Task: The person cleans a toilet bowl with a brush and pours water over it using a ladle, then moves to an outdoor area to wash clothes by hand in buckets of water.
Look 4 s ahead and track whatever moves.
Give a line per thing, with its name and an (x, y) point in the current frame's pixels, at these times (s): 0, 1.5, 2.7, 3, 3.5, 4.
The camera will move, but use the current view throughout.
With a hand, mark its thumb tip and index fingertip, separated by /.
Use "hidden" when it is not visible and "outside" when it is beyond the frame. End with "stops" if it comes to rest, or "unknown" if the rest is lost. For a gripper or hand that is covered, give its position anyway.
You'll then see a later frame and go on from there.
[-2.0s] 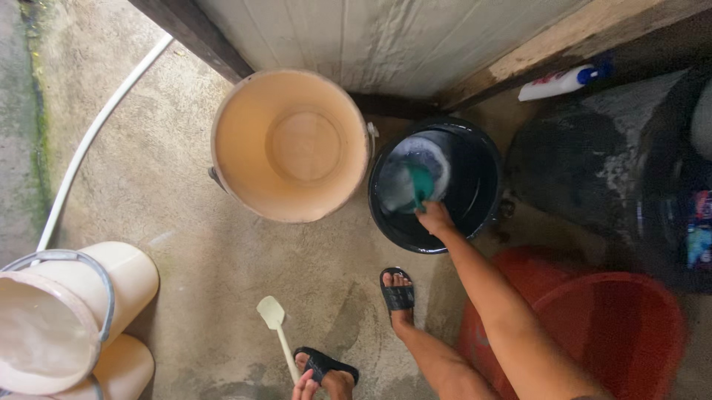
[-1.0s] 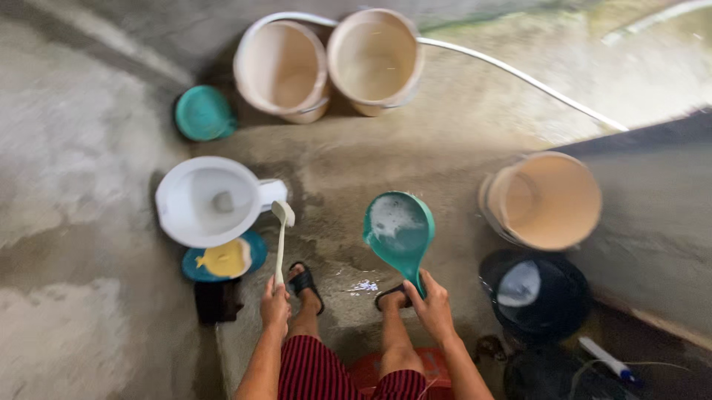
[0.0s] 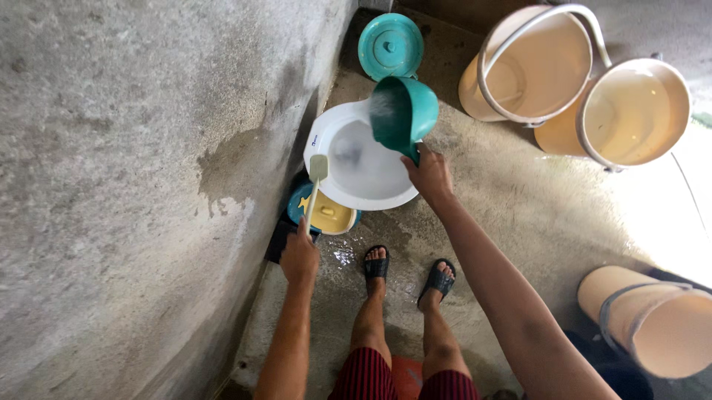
teal plastic ladle: (404, 114) (468, 199) (456, 170) (437, 136) (473, 171) (495, 195)
cream long-handled toilet brush: (314, 193) hidden (396, 185) (347, 150) (370, 152) (424, 179)
left hand: (308, 237)/(299, 220) (325, 200)/(323, 198) (389, 208)/(391, 214) (360, 189)/(346, 178) (360, 190)/(356, 168) (405, 224)/(405, 203)
right hand: (403, 158)/(412, 151) (480, 243)/(489, 234) (453, 210)/(460, 197) (445, 175)/(448, 167) (479, 213)/(478, 211) (504, 239)/(501, 238)

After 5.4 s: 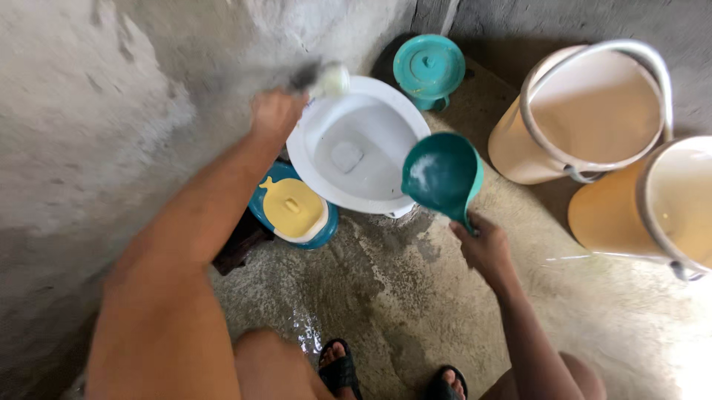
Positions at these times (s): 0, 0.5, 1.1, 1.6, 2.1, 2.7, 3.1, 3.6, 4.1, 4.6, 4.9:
teal plastic ladle: (443, 176) (449, 182) (474, 205) (473, 203) (486, 207) (493, 202) (487, 202) (493, 193) (508, 213) (518, 183) (506, 166)
cream long-handled toilet brush: (315, 88) (328, 123) (346, 121) (316, 148) (342, 183) (390, 183) (402, 191) (359, 171) (368, 176) (365, 203) (307, 156)
left hand: (282, 118)/(300, 102) (301, 138)/(305, 133) (318, 151)/(322, 125) (304, 140)/(301, 140) (326, 194)/(323, 191) (378, 216)/(371, 213) (393, 232)/(384, 229) (347, 188)/(344, 188) (367, 204)/(359, 204) (356, 227)/(347, 229) (296, 185)/(294, 186)
right hand: (452, 224)/(455, 217) (460, 231)/(459, 222) (485, 256)/(481, 254) (481, 252)/(477, 253) (490, 256)/(486, 252) (493, 244)/(490, 243) (489, 246)/(485, 238) (492, 242)/(489, 248) (506, 277)/(499, 274) (523, 255)/(518, 254) (497, 241)/(502, 231)

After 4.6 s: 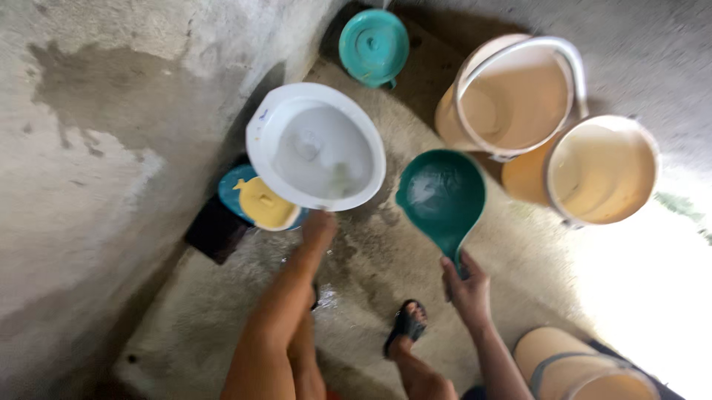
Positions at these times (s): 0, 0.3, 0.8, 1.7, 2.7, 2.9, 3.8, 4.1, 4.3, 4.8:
teal plastic ladle: (442, 200) (429, 195) (422, 207) (437, 211) (424, 206) (426, 204) (433, 194) (439, 201) (438, 206) (430, 195)
cream long-handled toilet brush: (333, 193) (274, 160) (309, 198) (291, 169) (320, 157) (359, 188) (314, 139) (306, 131) (264, 130) (256, 174)
left hand: (329, 216)/(322, 217) (270, 190)/(268, 189) (277, 203)/(282, 198) (283, 179)/(280, 182) (319, 190)/(310, 192) (341, 225)/(334, 229) (299, 184)/(297, 159) (289, 180)/(292, 149) (264, 174)/(258, 152) (235, 227)/(238, 194)
right hand: (442, 259)/(442, 253) (421, 260)/(427, 245) (404, 264)/(412, 256) (418, 263)/(421, 261) (408, 252)/(411, 252) (409, 251)/(412, 250) (414, 251)/(419, 247) (419, 258)/(422, 254) (418, 264)/(422, 261) (411, 256)/(414, 252)

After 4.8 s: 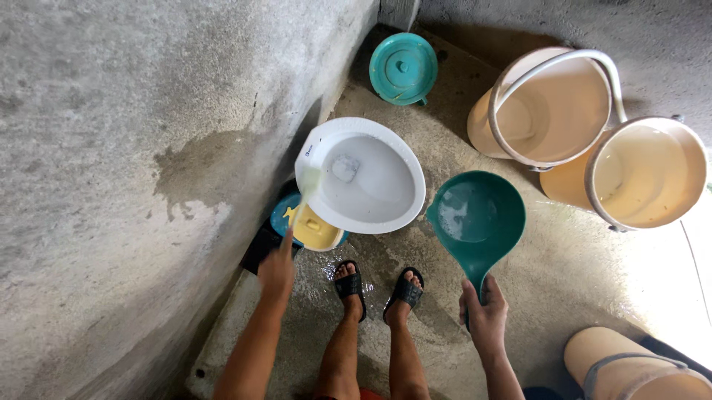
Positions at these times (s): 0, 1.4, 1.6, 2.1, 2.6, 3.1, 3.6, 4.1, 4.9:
teal plastic ladle: (477, 222) (491, 228) (493, 222) (492, 213) (484, 217) (483, 216) (468, 222) (475, 230) (475, 236)
cream long-handled toilet brush: (301, 206) (339, 186) (366, 202) (395, 208) (381, 211) (341, 194) (326, 190) (364, 208) (372, 199)
left hand: (288, 257)/(288, 226) (338, 198)/(333, 187) (359, 220)/(356, 222) (390, 224)/(385, 227) (367, 229)/(355, 234) (337, 214)/(333, 209) (317, 205)/(310, 188) (338, 227)/(332, 211) (369, 233)/(362, 215)
right hand: (465, 282)/(466, 277) (477, 280)/(478, 275) (476, 271)/(478, 267) (476, 264)/(477, 260) (473, 269)/(475, 263) (469, 270)/(471, 266) (454, 276)/(456, 272) (455, 282)/(457, 277) (457, 285)/(456, 286)

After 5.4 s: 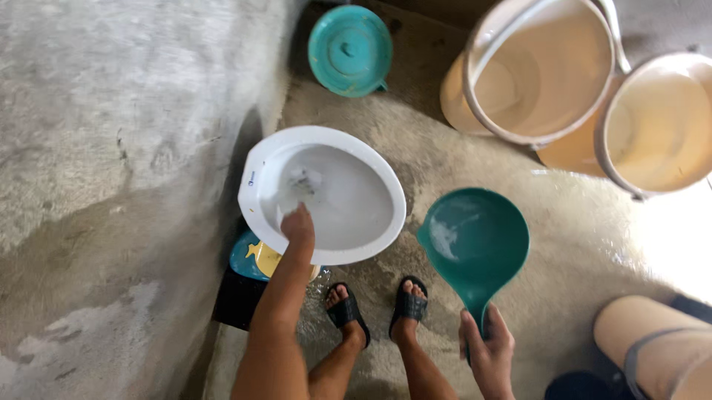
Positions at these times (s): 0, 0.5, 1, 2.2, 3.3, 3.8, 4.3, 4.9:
teal plastic ladle: (474, 243) (495, 247) (527, 259) (530, 279) (542, 240) (480, 204) (449, 204) (418, 190)
cream long-handled toilet brush: (303, 196) (291, 226) (273, 210) (351, 241) (335, 182) (353, 210) (372, 254) (365, 280)
left hand: (308, 206)/(307, 213) (269, 232)/(257, 248) (268, 244)/(261, 228) (336, 267)/(330, 253) (339, 203)/(347, 202) (349, 246)/(337, 229) (367, 297)/(350, 275) (370, 310)/(355, 293)
right hand: (465, 315)/(465, 311) (480, 326)/(481, 314) (513, 350)/(512, 334) (509, 375)/(509, 357) (569, 312)/(563, 296) (503, 246)/(501, 242) (471, 230)/(470, 229) (425, 217)/(424, 206)

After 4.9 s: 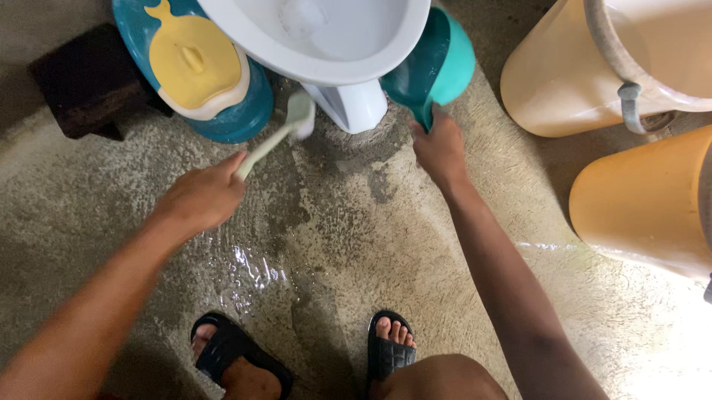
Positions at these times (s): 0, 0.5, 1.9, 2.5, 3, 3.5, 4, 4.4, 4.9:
teal plastic ladle: (433, 69) (406, 109) (448, 140) (454, 142) (433, 140) (422, 75) (433, 58) (447, 103) (416, 141)
cream long-handled toilet brush: (270, 142) (301, 105) (328, 137) (344, 116) (353, 142) (320, 142) (331, 130) (339, 137) (280, 87)
left hand: (240, 183)/(241, 155) (317, 147)/(304, 127) (296, 193)/(310, 171) (310, 177)/(325, 152) (304, 188)/(327, 159) (280, 209)/(291, 175) (286, 189)/(298, 166) (291, 185)/(309, 151) (280, 102)/(297, 116)
right hand: (413, 121)/(421, 112) (414, 160)/(412, 164) (449, 202)/(447, 193) (452, 206)/(451, 200) (436, 201)/(434, 191) (404, 123)/(412, 111) (417, 112)/(420, 98) (446, 153)/(444, 155) (425, 196)/(424, 197)

